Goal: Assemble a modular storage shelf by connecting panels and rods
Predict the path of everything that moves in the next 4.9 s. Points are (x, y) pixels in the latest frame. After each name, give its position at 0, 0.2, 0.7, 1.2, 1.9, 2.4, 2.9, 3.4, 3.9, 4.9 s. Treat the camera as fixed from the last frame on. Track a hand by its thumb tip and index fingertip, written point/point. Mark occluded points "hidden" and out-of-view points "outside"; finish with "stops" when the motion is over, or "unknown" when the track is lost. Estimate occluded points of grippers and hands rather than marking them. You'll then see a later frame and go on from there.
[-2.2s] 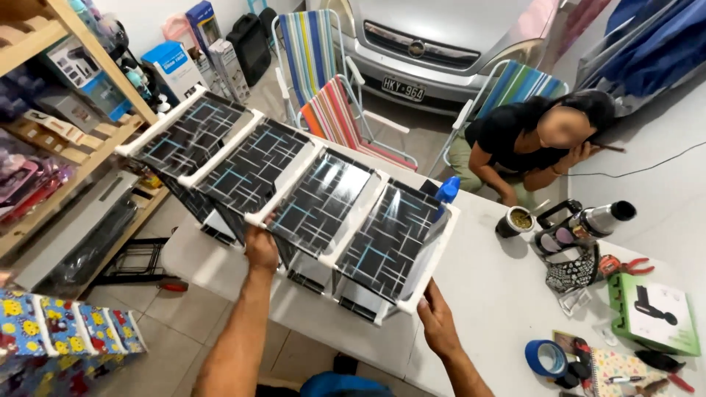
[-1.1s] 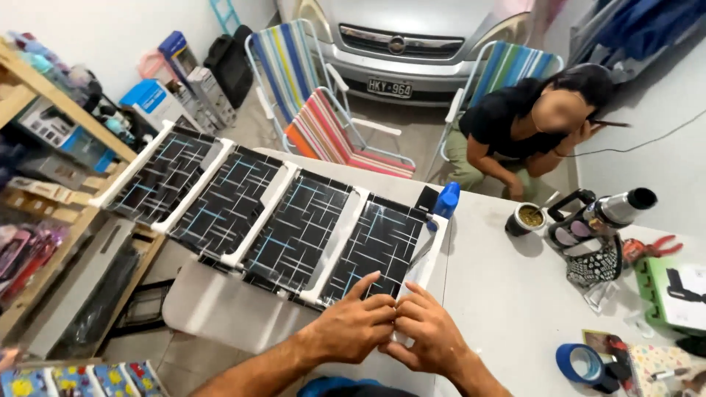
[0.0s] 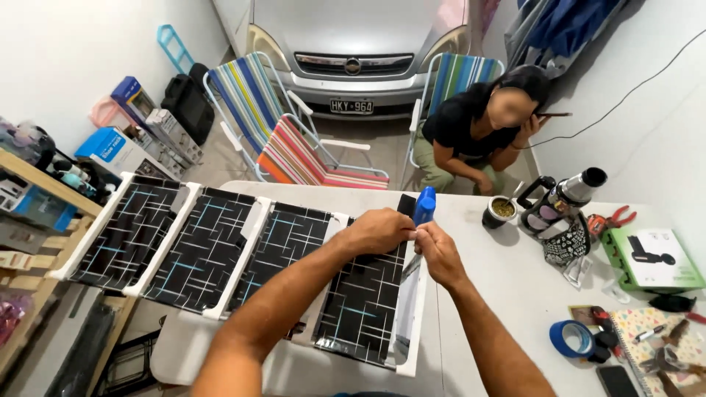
black patterned shelf rack with white frame: (248, 265) (229, 294) (232, 301) (233, 308) (239, 301) (247, 301) (257, 257) (268, 249) (260, 241) (254, 244)
long shelf panel with white underside: (413, 303) (411, 320) (382, 274) (389, 284) (387, 291) (388, 288) (430, 259) (423, 277) (419, 267) (411, 283)
small black patterned fabric panel: hidden hidden (349, 224) (355, 226) (350, 228) (349, 221) (385, 239) (385, 269) (379, 255) (369, 261)
small black patterned fabric panel: (362, 300) (359, 327) hidden hidden hidden (352, 377) (376, 331) hidden hidden hidden
left hand: (414, 234)/(408, 237) (410, 248)/(399, 249) (381, 355)/(366, 357) (384, 394)/(367, 392) (378, 384)/(387, 366) (319, 264)/(321, 256) (339, 301)/(334, 290) (349, 362)/(344, 350) (399, 325)/(386, 327) (396, 340)/(380, 328)
right hand: (421, 227)/(413, 238) (417, 241)/(408, 252) (373, 360)/(393, 351) (377, 395)/(398, 386) (397, 349)/(401, 335) (394, 342)/(397, 334) (409, 335)/(418, 331) (403, 347)/(431, 291) (391, 343)/(404, 330) (411, 223)/(415, 214)

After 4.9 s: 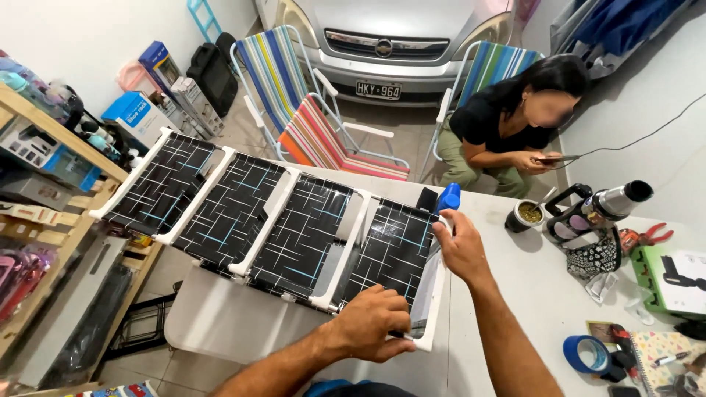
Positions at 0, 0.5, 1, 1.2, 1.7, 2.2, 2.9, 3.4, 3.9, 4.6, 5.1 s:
black patterned shelf rack with white frame: (276, 229) (261, 249) (268, 253) (268, 254) (268, 253) (269, 253) (266, 253) (250, 294) (253, 295) (240, 278) (239, 272)
long shelf panel with white underside: (434, 287) (401, 334) (414, 339) (414, 339) (413, 335) (416, 337) (423, 334) (444, 313) (442, 317) (458, 333) (471, 331)
small black patterned fabric panel: (392, 259) (355, 320) (360, 331) (360, 331) (361, 329) (360, 331) (361, 323) (373, 347) (369, 366) (362, 332) (379, 300)
small black patterned fabric panel: hidden hidden hidden hidden hidden hidden hidden (385, 232) (389, 231) (380, 232) (368, 205)
left hand: (414, 345)/(397, 330) (418, 264)/(412, 260) (426, 272)/(415, 274) (425, 271)/(413, 273) (412, 273)/(416, 274) (423, 272)/(420, 280) (429, 256)/(427, 262) (426, 281)/(410, 295) (417, 324)/(394, 324) (419, 276)/(404, 277) (397, 253)/(382, 245)
right hand: (439, 224)/(443, 215) (419, 260)/(418, 279) (427, 277)/(427, 294) (426, 278)/(427, 293) (431, 269)/(430, 295) (430, 275)/(429, 294) (433, 259)/(434, 279) (424, 287)/(429, 299) (423, 325)/(433, 331) (509, 301)/(520, 287) unknown

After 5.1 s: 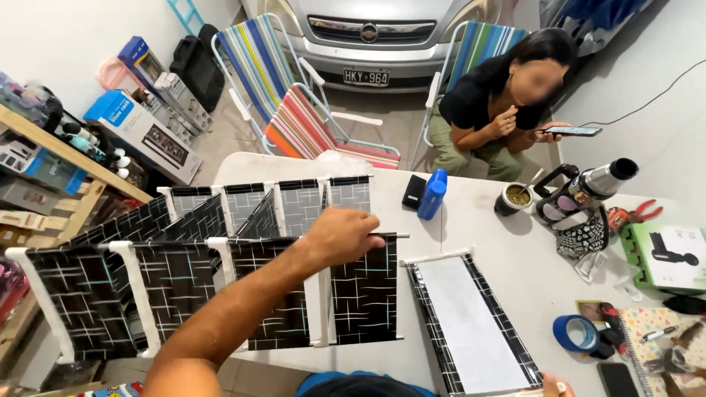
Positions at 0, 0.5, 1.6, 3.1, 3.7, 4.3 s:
small black patterned fabric panel: (364, 291) (368, 335) (384, 294) (432, 290) (462, 287) (413, 320)
small black patterned fabric panel: (350, 196) (348, 206) (366, 209) (368, 215) (369, 219) (371, 221)
short metal rod: (402, 235) (408, 308) hidden (383, 230) (391, 229) (392, 228)
short metal rod: (399, 337) (396, 359) hidden (371, 344) (379, 346) (381, 345)
left hand: (381, 243)/(366, 236) (374, 316)/(362, 311) (351, 235)/(329, 244) (348, 228)/(328, 234) stops

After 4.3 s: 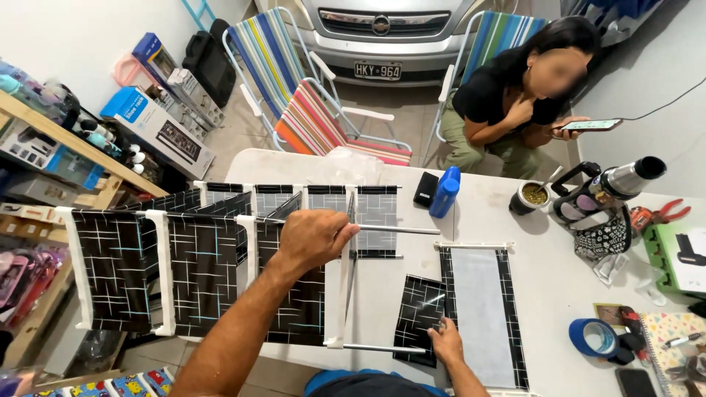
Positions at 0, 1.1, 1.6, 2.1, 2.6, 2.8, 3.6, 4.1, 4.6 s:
black patterned shelf rack with white frame: (221, 265) (220, 266) (206, 282) (206, 287) (203, 271) (207, 269) (212, 239) (220, 213) (219, 218)
small black patterned fabric panel: (420, 320) (416, 321) (363, 335) stops
small black patterned fabric panel: (377, 222) (377, 221) (369, 223) (365, 224) (363, 218) (358, 206) (362, 219) (365, 227) (365, 220)
short metal rod: (399, 229) (400, 233) (390, 256) (400, 281) (413, 320) (390, 329) (391, 305) (397, 281) (397, 280)
short metal rod: (385, 348) (384, 351) (379, 368) (374, 379) (372, 359) (392, 334) (394, 314) (395, 290) (397, 289)
left hand: (355, 225)/(334, 234) (357, 229)/(334, 237) (355, 257)/(337, 257) (361, 291)/(340, 283) (357, 266)/(340, 256) (362, 239)/(344, 231) (340, 259)/(335, 250) (347, 286)/(331, 281) (348, 289)/(331, 284)
right hand: (430, 328)/(444, 318) (416, 365)/(420, 335) (402, 259)/(407, 239) (353, 279)/(369, 286) (366, 336)/(384, 329) (346, 349)/(361, 344) (356, 313)/(365, 313) (354, 287)/(365, 292) (360, 290)/(362, 291)

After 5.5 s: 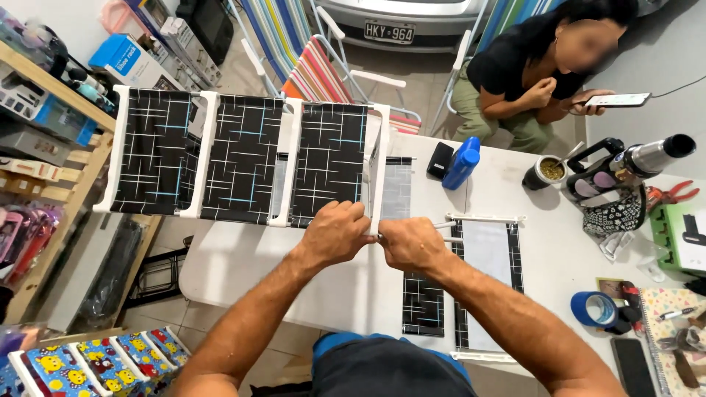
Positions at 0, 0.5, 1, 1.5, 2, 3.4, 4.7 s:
black patterned shelf rack with white frame: (245, 158) (250, 150) (255, 143) (264, 135) (230, 228) (227, 212) (214, 222)
small black patterned fabric panel: (396, 193) (393, 198) (399, 224) (396, 235) (366, 339) (371, 280) (440, 306)
short metal rod: (425, 228) (445, 230) (457, 273) (463, 251) hidden hidden hidden
short metal rod: (425, 239) (445, 234) (457, 277) (462, 258) hidden hidden hidden
short metal rod: hidden hidden hidden (412, 287) (413, 371) (433, 257) (391, 253)
short metal rod: hidden hidden hidden (444, 189) hidden hidden (368, 330)
left hand: (379, 239)/(359, 228) (371, 222)/(353, 213) (322, 149)/(305, 135) (207, 80)/(209, 64) (303, 87)/(297, 94) (271, 268)/(255, 262) (291, 244)/(277, 239)
right hand: (386, 237)/(389, 240) (399, 228)/(413, 222) (420, 280)/(417, 251) (434, 261)/(419, 247) (419, 330)/(386, 327) (402, 289)/(418, 300) (452, 307)/(458, 314)

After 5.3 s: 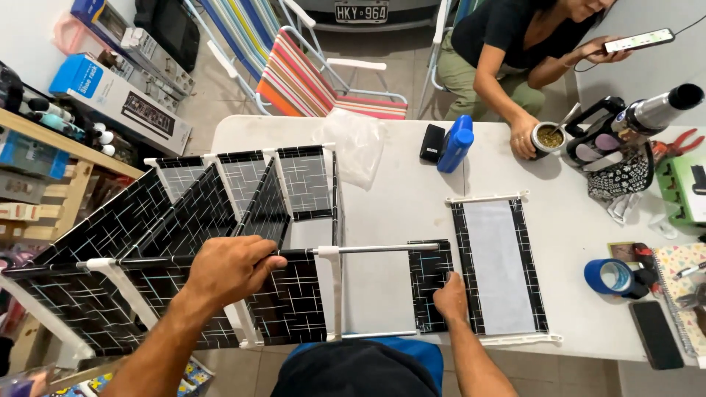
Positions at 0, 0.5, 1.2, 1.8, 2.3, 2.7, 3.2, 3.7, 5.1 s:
black patterned shelf rack with white frame: (199, 254) (193, 260) (192, 261) (192, 256) (181, 259) (179, 268) (182, 269) (181, 270) (206, 270)
small black patterned fabric panel: (434, 287) (419, 300) stops
short metal rod: (388, 248) (388, 250) (398, 271) (423, 265) (380, 307) (388, 312) (400, 311) (414, 304) hidden
short metal rod: (381, 334) (378, 333) (376, 342) (376, 330) (380, 316) (385, 322) (400, 318) (420, 311) hidden
left hand: (282, 259)/(274, 250) (284, 266)/(276, 256) (298, 281)/(281, 281) (289, 268)/(274, 266) (278, 239)/(255, 251) (278, 229)/(253, 239) (286, 225)/(265, 233) (283, 232)/(272, 229) (332, 313)/(310, 309)
right hand: (444, 291)/(450, 275) (468, 242)/(478, 235) (347, 280)/(360, 272) (370, 284)/(394, 282) (343, 325)/(358, 320) (348, 331)/(360, 327) (353, 330)/(371, 324) (405, 292)/(408, 282) (323, 310)/(340, 308)

